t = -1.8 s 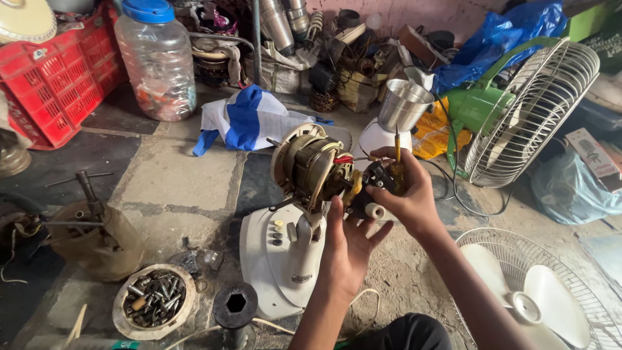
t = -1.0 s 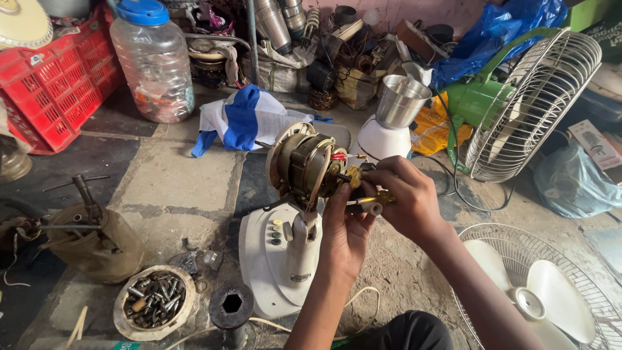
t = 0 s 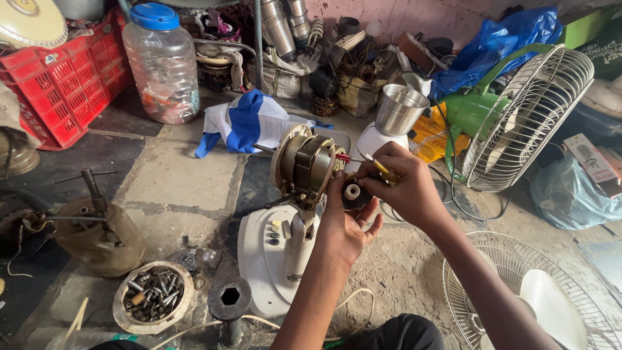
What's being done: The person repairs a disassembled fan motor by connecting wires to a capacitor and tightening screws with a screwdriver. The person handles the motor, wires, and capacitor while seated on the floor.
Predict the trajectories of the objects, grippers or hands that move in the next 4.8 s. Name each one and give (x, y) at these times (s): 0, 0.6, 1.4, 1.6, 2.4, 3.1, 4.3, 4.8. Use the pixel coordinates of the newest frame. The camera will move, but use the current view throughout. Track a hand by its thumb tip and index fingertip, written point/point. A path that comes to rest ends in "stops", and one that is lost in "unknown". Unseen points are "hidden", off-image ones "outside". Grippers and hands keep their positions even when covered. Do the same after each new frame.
white table fan with exposed motor: (305, 169) (312, 165) (306, 167) (306, 167) (308, 173) (318, 189) (307, 181) (312, 183)
black capacitor and gearbox assembly with white knob: (355, 194) (358, 192) (371, 179) (372, 174) (364, 188) (359, 187) (353, 177) (354, 177)
yellow screwdriver: (384, 170) (374, 176) (394, 164) (395, 158) (377, 167) (378, 162) (370, 156) (372, 156)
left hand: (336, 178)/(356, 185) (339, 177)/(354, 188) (387, 207)/(371, 222) (349, 133)/(297, 121) (294, 150)/(311, 144) (340, 182)/(338, 137) (333, 147)/(331, 146) (335, 149)/(331, 145)
right hand: (365, 184)/(363, 172) (364, 179)/(361, 164) (377, 162)/(369, 153) (377, 158)/(373, 151) (378, 170)/(358, 165) (363, 170)/(357, 161) (360, 160)/(349, 150) (357, 163)/(349, 150)

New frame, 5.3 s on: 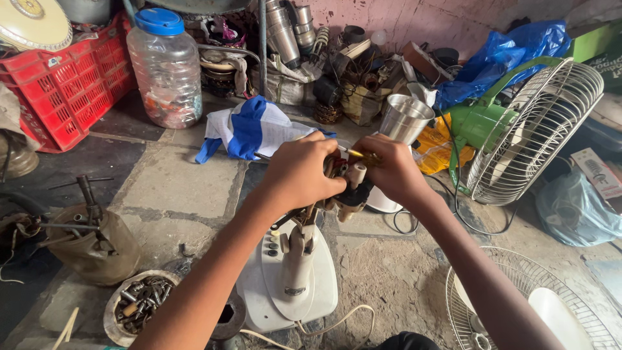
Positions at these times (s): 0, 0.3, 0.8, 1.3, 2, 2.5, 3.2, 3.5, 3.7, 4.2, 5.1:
white table fan with exposed motor: (306, 209) (298, 198) (301, 196) (303, 195) (288, 177) (283, 179) (281, 173) (285, 175) (283, 176) (285, 176) (294, 179)
yellow screwdriver: (358, 155) (355, 148) (359, 134) (391, 188) (389, 193) (391, 190) (388, 186) (394, 187) (400, 192) (398, 190) (393, 178)
right hand: (365, 164)/(356, 150) (361, 163)/(357, 152) (356, 165)/(354, 154) (390, 199)/(383, 180) (383, 201)/(375, 181) (386, 202)/(382, 180) (383, 193)/(393, 184) (382, 192)/(399, 190) (388, 205)/(404, 182) (387, 197)/(398, 186) (405, 182)/(409, 176)

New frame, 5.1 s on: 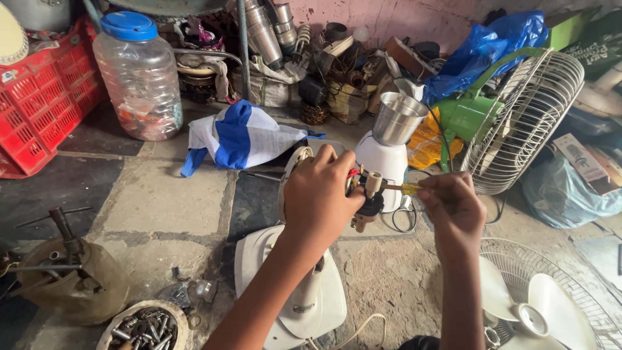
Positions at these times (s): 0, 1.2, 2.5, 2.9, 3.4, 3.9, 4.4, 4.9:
white table fan with exposed motor: (309, 199) (319, 221) (322, 222) (322, 224) (320, 218) (323, 222) stops
yellow screwdriver: (410, 188) (401, 199) (411, 190) (400, 200) (400, 194) (403, 192) (409, 200) (418, 191)
left hand: (356, 192)/(347, 166) (359, 166)/(352, 161) (359, 158)/(355, 158) (358, 158)/(355, 154) (356, 158)/(352, 154) (358, 157)/(351, 160) (361, 160)/(358, 160) (362, 160)/(356, 161)
right hand: (423, 192)/(427, 185) (405, 212)/(401, 212) (409, 199)/(424, 192) (406, 211)/(420, 215) (401, 197)/(400, 210) (405, 207)/(408, 215) (403, 215)/(402, 200) (411, 204)/(421, 190)

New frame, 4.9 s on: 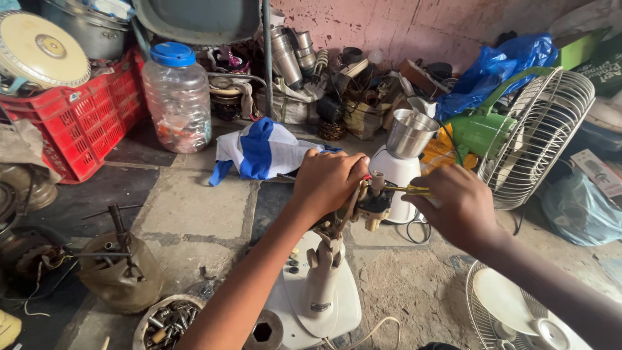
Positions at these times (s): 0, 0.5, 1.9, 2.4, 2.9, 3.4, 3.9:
white table fan with exposed motor: (332, 216) (328, 218) (357, 199) (355, 197) (362, 204) (352, 213) (353, 210)
black capacitor and gearbox assembly with white knob: (374, 201) (369, 202) (334, 212) (322, 216) (346, 216) (352, 216) (354, 221)
yellow screwdriver: (414, 190) (395, 195) outside outside outside outside hidden
left hand: (363, 161)/(360, 163) (363, 160)/(355, 164) (327, 198)/(343, 186) (319, 197)/(334, 182) (353, 200)/(361, 189) (366, 194)/(365, 188) (376, 185)/(369, 184)
right hand: (406, 200)/(415, 188) (393, 202)/(393, 212) (390, 314)/(392, 313) unknown

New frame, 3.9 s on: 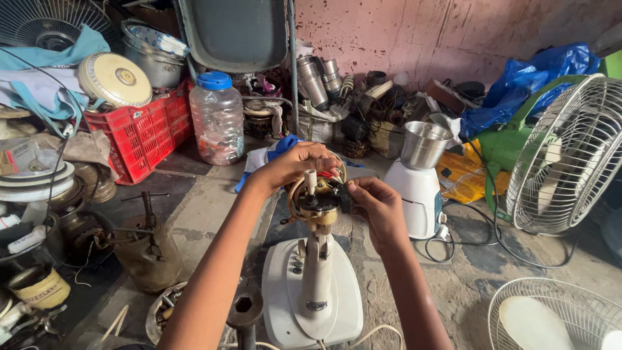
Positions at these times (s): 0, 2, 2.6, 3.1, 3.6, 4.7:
white table fan with exposed motor: (317, 192) (317, 233) (306, 180) (299, 177) (298, 176) (293, 174)
yellow screwdriver: hidden outside (362, 184) (350, 168) (344, 164) (316, 171)
left hand: (332, 166)/(336, 171) (348, 199)/(329, 182) (336, 201)/(305, 176) (335, 203)/(305, 174) (334, 202)/(303, 176) (331, 200)/(301, 173)
right hand: (353, 185)/(349, 185) outside (379, 192)/(370, 181) (372, 166)/(341, 157) (363, 165)/(335, 154) (329, 167)/(310, 156)

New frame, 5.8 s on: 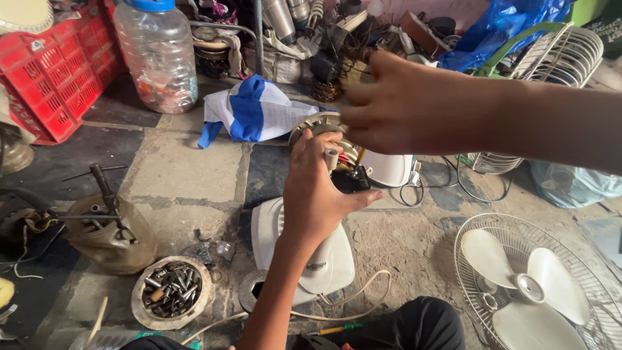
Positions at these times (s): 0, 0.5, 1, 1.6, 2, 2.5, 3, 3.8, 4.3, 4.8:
white table fan with exposed motor: (323, 151) (316, 148) stops
black capacitor and gearbox assembly with white knob: (349, 178) (348, 177) (349, 177) (351, 177) (350, 171) (352, 173) (352, 172) (356, 172) stops
yellow screwdriver: (361, 153) (377, 137) (374, 139) (371, 150) (356, 132) (367, 132) (367, 125) (370, 130) (374, 142) (387, 126)
left hand: (380, 192)/(336, 137) (375, 191)/(332, 136) (374, 187)/(328, 136) (374, 187)/(332, 136) (373, 180)/(330, 134) (376, 183)/(331, 134) stops
right hand: (377, 138)/(360, 123) (395, 136)/(384, 117) (367, 133)/(392, 117) (381, 149)/(406, 136) (370, 131)/(351, 127) (384, 128)/(357, 122) (382, 135)/(368, 125) (367, 118)/(376, 133) (391, 134)/(385, 120) (401, 139)/(395, 118)

